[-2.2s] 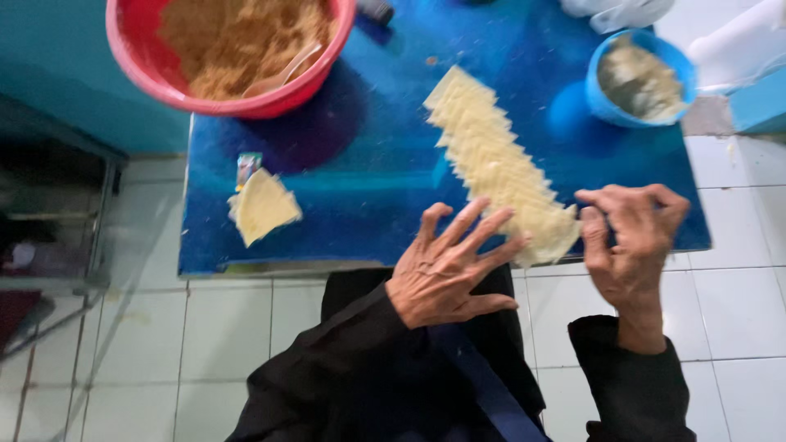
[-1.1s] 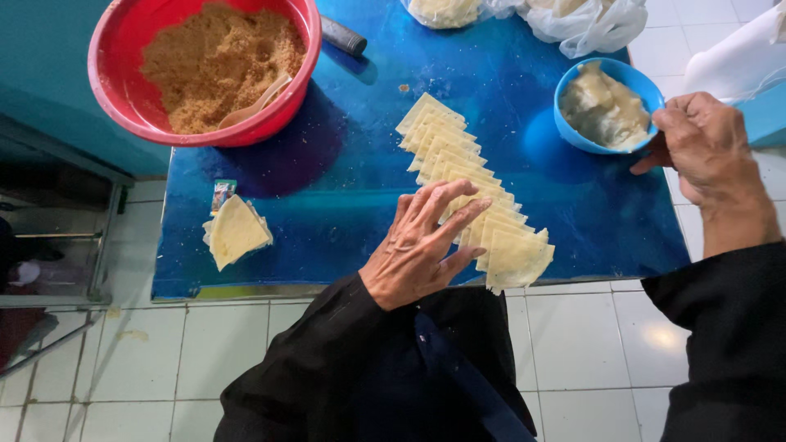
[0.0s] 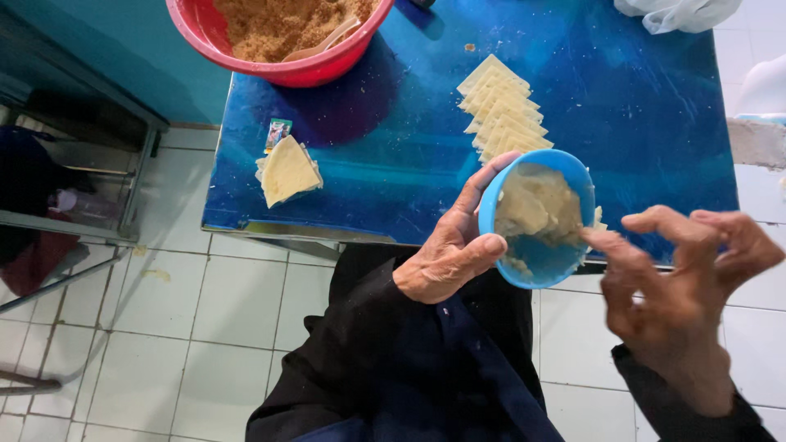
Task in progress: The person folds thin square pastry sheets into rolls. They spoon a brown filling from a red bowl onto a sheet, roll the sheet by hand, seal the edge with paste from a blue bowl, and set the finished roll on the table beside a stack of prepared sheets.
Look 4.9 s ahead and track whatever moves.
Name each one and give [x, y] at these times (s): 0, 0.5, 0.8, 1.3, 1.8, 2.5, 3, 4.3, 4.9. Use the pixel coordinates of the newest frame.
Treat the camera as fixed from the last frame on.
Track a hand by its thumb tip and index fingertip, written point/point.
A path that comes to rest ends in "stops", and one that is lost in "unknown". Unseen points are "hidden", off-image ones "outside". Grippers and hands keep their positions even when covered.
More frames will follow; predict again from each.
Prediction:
small blue bowl of paste: [538, 219] [568, 233] [579, 235] [600, 239] [628, 238] [709, 125] [715, 111] [721, 123] [721, 123]
left hand: [502, 243]/[509, 158] [536, 268]/[540, 177] [549, 275]/[551, 180] [572, 283]/[570, 185] [591, 268]/[586, 178] [694, 94]/[681, 78] [694, 88]/[687, 72] [571, 258]/[571, 222] [577, 269]/[578, 232]
right hand: [630, 261]/[599, 243] [587, 286]/[537, 257] [615, 289]/[545, 258] [603, 307]/[571, 267] [639, 312]/[634, 287] [776, 286]/[758, 272] [748, 257]/[740, 248] [580, 195]/[593, 186] [581, 139]/[586, 135]

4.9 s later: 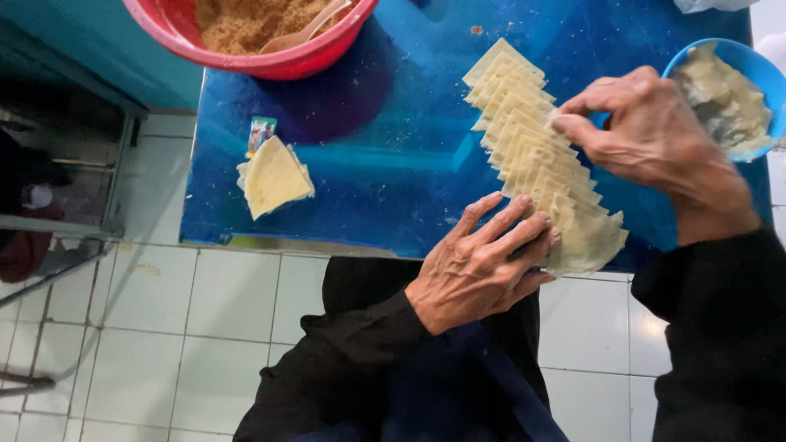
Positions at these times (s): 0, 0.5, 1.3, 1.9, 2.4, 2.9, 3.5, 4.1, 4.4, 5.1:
left hand: [549, 278]/[551, 234] [551, 283]/[559, 236] [543, 260]/[542, 195] [540, 248]/[537, 191] [542, 255]/[538, 197] [552, 263]/[561, 196] [573, 308]/[589, 261] [560, 303]/[581, 258] [559, 303]/[581, 257] [560, 328]/[596, 271]
right hand: [558, 122]/[565, 116] [581, 222]/[583, 194] [553, 170]/[577, 157] [543, 139]/[570, 119] [596, 192]/[599, 171] [605, 243]/[605, 220] [632, 207]/[637, 193] [586, 216]/[596, 192] [559, 184]/[582, 155] [547, 172]/[576, 144]

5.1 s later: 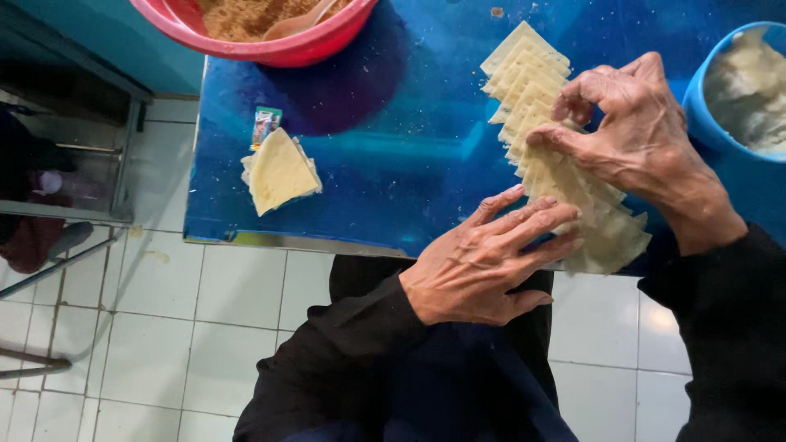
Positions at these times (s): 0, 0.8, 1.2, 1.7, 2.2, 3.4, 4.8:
left hand: [539, 305]/[577, 245] [545, 249]/[542, 178] [543, 251]/[541, 182] [543, 249]/[538, 177] [543, 242]/[538, 170] [551, 249]/[549, 179] [550, 267]/[565, 168]
right hand: [534, 143]/[567, 112] [581, 89]/[569, 101] [550, 111]/[579, 106] [565, 144]/[563, 131] [567, 98]/[594, 41] [563, 129]/[578, 54] [540, 94]/[576, 25]

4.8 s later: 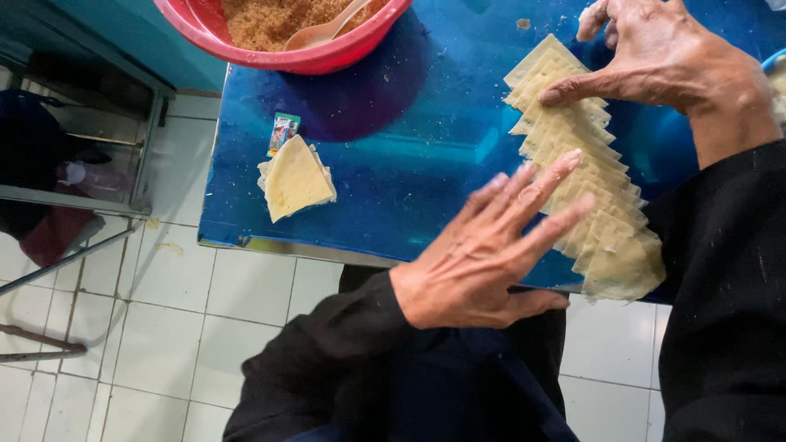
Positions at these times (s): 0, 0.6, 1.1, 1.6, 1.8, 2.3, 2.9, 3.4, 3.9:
left hand: [558, 301]/[578, 199] [547, 168]/[533, 87] [541, 170]/[525, 85] stops
right hand: [556, 111]/[598, 40] [559, 60]/outside [584, 25]/[595, 1] [547, 51]/[578, 40] [546, 24]/outside [582, 65]/[560, 51] [617, 52]/[583, 28] [594, 81]/[579, 54] [607, 68]/[575, 39]

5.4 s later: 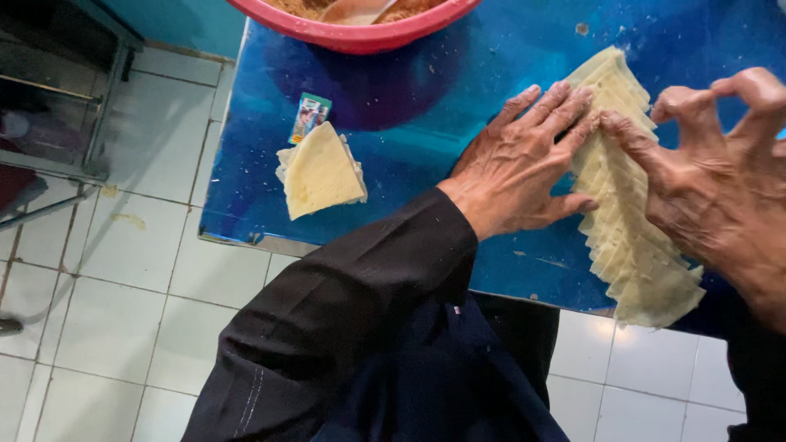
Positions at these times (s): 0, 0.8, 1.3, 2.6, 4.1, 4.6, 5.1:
left hand: [589, 203]/[588, 111] [591, 205]/[592, 112] [592, 207]/[594, 112] [582, 205]/[596, 108] [569, 213]/[583, 110] [579, 218]/[589, 105] [572, 213]/[593, 90]
right hand: [685, 162]/[619, 126] [692, 189]/[632, 149] [693, 154]/[641, 97] outside outside [700, 258]/[689, 232] [607, 207]/[631, 164]

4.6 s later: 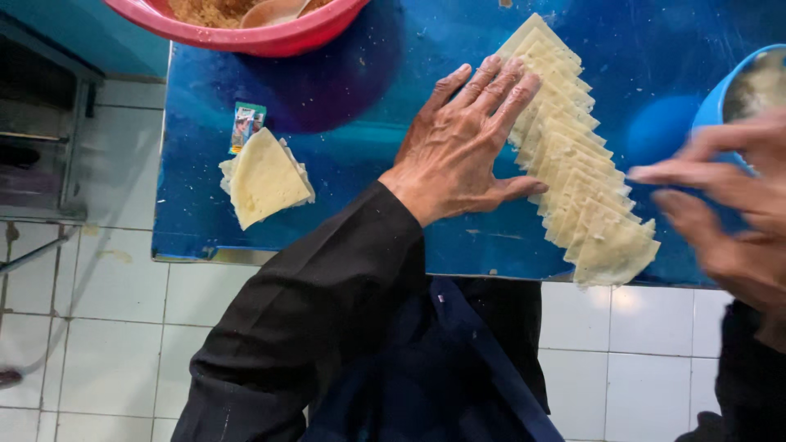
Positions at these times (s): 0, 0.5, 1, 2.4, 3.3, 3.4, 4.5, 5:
left hand: [544, 190]/[535, 76] [537, 185]/[534, 60] [537, 184]/[524, 53] [537, 177]/[513, 84] stops
right hand: [671, 212]/[656, 188] [574, 175]/[591, 129] [536, 75]/[559, 32] [544, 55]/[560, 36] [570, 108]/[589, 21] [566, 94]/[591, 15] [600, 116]/[637, 43] [559, 87]/[607, 15]

